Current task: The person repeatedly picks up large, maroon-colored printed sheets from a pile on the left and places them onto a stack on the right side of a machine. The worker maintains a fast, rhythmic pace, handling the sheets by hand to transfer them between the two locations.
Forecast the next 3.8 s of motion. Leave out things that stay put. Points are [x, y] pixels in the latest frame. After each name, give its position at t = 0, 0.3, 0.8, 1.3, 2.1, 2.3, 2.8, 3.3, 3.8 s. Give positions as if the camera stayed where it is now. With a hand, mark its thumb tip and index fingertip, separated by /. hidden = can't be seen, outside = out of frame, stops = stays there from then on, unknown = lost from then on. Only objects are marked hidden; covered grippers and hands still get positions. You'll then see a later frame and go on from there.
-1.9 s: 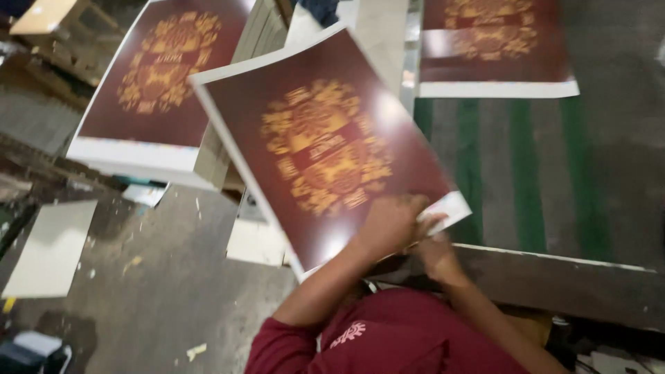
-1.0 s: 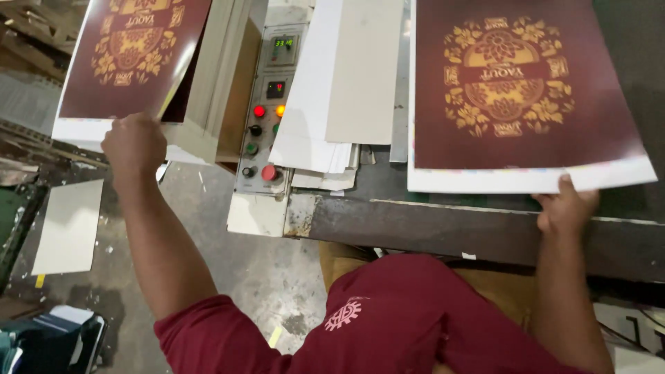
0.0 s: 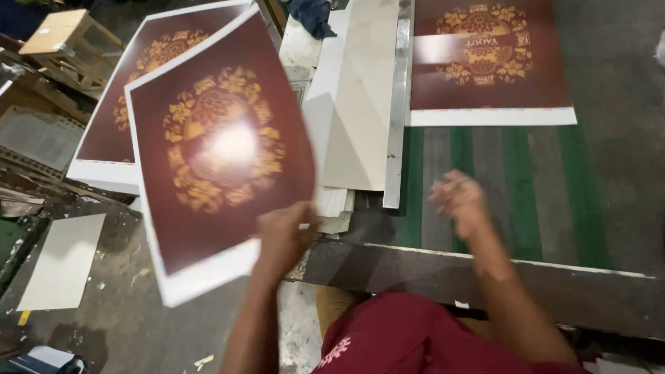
maroon sheet with gold print: [221, 140] [309, 158] [491, 129] [489, 112] [486, 62] [486, 62] hidden hidden hidden
maroon sheet with gold print: [158, 60] [158, 60] [158, 60] [165, 81] [293, 149] [327, 162] [486, 150] [491, 134] [501, 92]
maroon sheet with gold print: hidden hidden hidden hidden [170, 78] [170, 78] [170, 78] [177, 83] [235, 101]
left hand: [313, 221]/[311, 219] [431, 225]/[417, 223] [205, 160]/[189, 147] [187, 170]/[174, 181] [414, 211]/[404, 211] [433, 216]/[414, 210] [199, 165]/[160, 163] [174, 159]/[166, 165] [254, 170]/[251, 173]
right hand: [446, 184]/[447, 176] [403, 239]/[403, 232] [560, 243]/[571, 236] [544, 193]/[552, 184] [393, 250]/[392, 224] [427, 240]/[425, 238] [560, 258]/[572, 246] [549, 225]/[557, 216] [499, 221]/[514, 212]

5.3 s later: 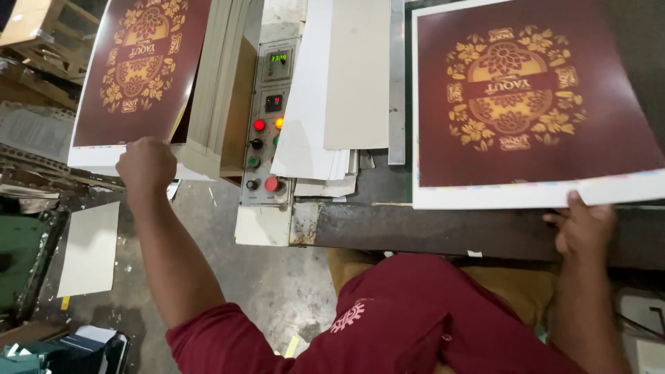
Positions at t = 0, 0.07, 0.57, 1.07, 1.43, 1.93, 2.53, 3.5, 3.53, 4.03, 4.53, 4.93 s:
maroon sheet with gold print: [513, 88] [506, 83] [515, 10] [515, 10] hidden hidden hidden hidden hidden hidden hidden hidden
maroon sheet with gold print: [142, 56] [141, 55] [187, 84] [318, 144] [447, 90] [471, 74] [500, 55] hidden hidden hidden hidden hidden
maroon sheet with gold print: hidden hidden [104, 96] [104, 96] [104, 96] [143, 93] [201, 88] [266, 163] [273, 157] [423, 84] [482, 46] outside
maroon sheet with gold print: hidden hidden hidden hidden hidden hidden [124, 94] [124, 94] [124, 94] [124, 94] [161, 41] [162, 31]
left hand: [170, 143]/[160, 153] [161, 144]/[158, 151] [251, 161]/[250, 156] [439, 185]/[426, 183] [222, 140]/[207, 137] [162, 133]/[156, 126] [286, 146]/[281, 161] [387, 175]/[382, 168] [358, 165]/[351, 156] [207, 128]/[168, 129] [198, 138]/[184, 141] [170, 128]/[168, 137]
right hand: [570, 191]/[578, 184] [560, 182]/[568, 174] [514, 171]/[525, 160] [420, 216]/[421, 215] [523, 203]/[541, 183] unknown

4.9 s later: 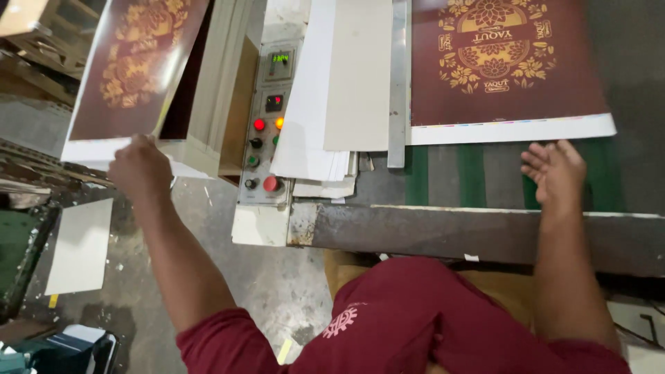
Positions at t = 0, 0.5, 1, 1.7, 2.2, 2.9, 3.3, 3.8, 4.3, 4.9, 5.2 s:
maroon sheet with gold print: [143, 44] [302, 115] [417, 109] [512, 83] [521, 18] [521, 18] [521, 18] hidden hidden hidden hidden
maroon sheet with gold print: hidden [144, 33] [144, 33] [149, 43] [192, 73] [358, 118] [461, 105] [514, 104] [502, 53] [411, 4] [411, 4]
maroon sheet with gold print: hidden hidden hidden hidden [129, 57] [129, 57] [129, 57] [157, 42] [188, 68] [258, 150] [326, 124]
left hand: [153, 140]/[151, 149] [418, 177]/[406, 182] [260, 125]/[256, 118] [170, 129]/[160, 136] [236, 146]/[233, 150] [383, 163]/[377, 150] [196, 133]/[163, 125] [172, 142]/[164, 148] [209, 133]/[206, 147] [413, 189]/[399, 192] [334, 183]/[325, 178]
right hand: [549, 147]/[552, 140] [402, 217]/[400, 196] [502, 203]/[507, 193] [565, 189]/[574, 180] [528, 164]/[543, 156] [451, 203]/[449, 198] [544, 205]/[550, 194] [577, 209]/[589, 198] [546, 132]/[551, 127] [403, 219]/[407, 205] [455, 200]/[454, 195]

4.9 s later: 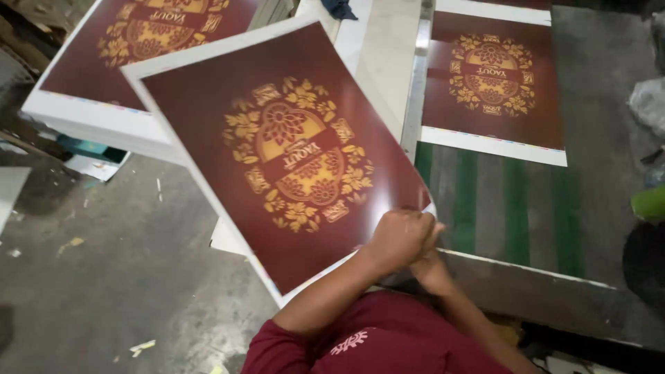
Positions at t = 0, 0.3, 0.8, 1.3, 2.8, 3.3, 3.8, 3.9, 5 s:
maroon sheet with gold print: [298, 154] [350, 146] [479, 154] [497, 139] [576, 106] hidden hidden hidden hidden
maroon sheet with gold print: [161, 23] [161, 23] [161, 23] [178, 9] [502, 155] [535, 165] [521, 121] [522, 113] [551, 75]
maroon sheet with gold print: hidden hidden hidden hidden [215, 17] [212, 20] [218, 26] [224, 30] [432, 140]
left hand: [437, 226]/[421, 226] [371, 204]/[361, 197] [203, 107]/[163, 92] [189, 120]/[174, 128] [239, 112]/[206, 99] [207, 122]/[189, 133] [205, 112]/[197, 123] [214, 117]/[209, 126] [329, 137]/[328, 128]
right hand: [401, 253]/[406, 240] [453, 245]/[452, 240] [542, 266]/[548, 259] [539, 234]/[547, 227] [534, 260]/[542, 252] [555, 271]/[566, 262] [539, 196]/[539, 191] [537, 186]/[537, 182] [495, 247]/[496, 242]

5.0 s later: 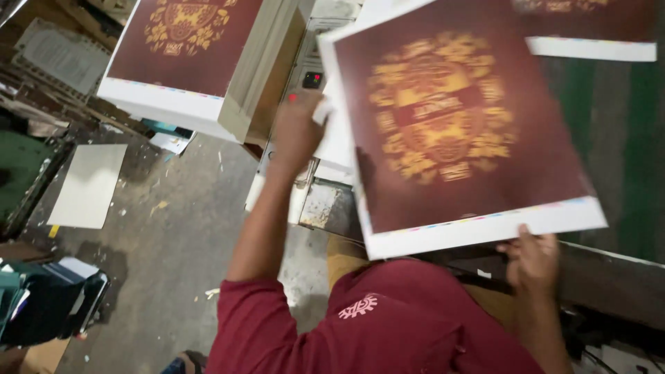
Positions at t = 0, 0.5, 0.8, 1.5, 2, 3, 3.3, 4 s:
maroon sheet with gold print: [442, 107] [548, 122] [563, 119] [558, 78] outside outside hidden hidden
maroon sheet with gold print: [187, 16] [187, 16] [185, 11] [252, 48] [262, 23] [419, 84] [581, 58] outside
maroon sheet with gold print: hidden hidden hidden [166, 17] [166, 17] [166, 17] [166, 17] outside
left hand: [324, 113]/[321, 104] [214, 104]/[189, 104] [190, 91]/[186, 98] [286, 154]/[281, 168] [288, 163]/[284, 170] [386, 127]/[389, 111] [235, 97]/[201, 84] [203, 89]/[199, 97]
right hand: [523, 224]/[525, 218] [607, 252]/[620, 240] [603, 245]/[616, 236] [597, 182]/[602, 173] [606, 53]/[601, 52] [524, 178]/[525, 171] [618, 173]/[627, 164] [580, 100]/[600, 95]

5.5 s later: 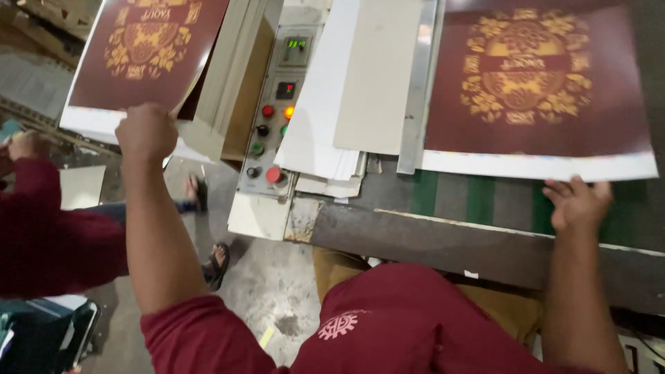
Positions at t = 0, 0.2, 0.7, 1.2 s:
maroon sheet with gold print: [525, 65] [525, 31] outside outside
maroon sheet with gold print: [151, 26] [151, 20] [206, 49] [369, 88]
left hand: [171, 116]/[164, 121] [174, 120]/[167, 127] [287, 132]/[285, 137] [391, 161]/[387, 140]
right hand: [577, 176]/[588, 162] [573, 125]/[575, 117] [470, 164]/[470, 153] [458, 190]/[459, 183]

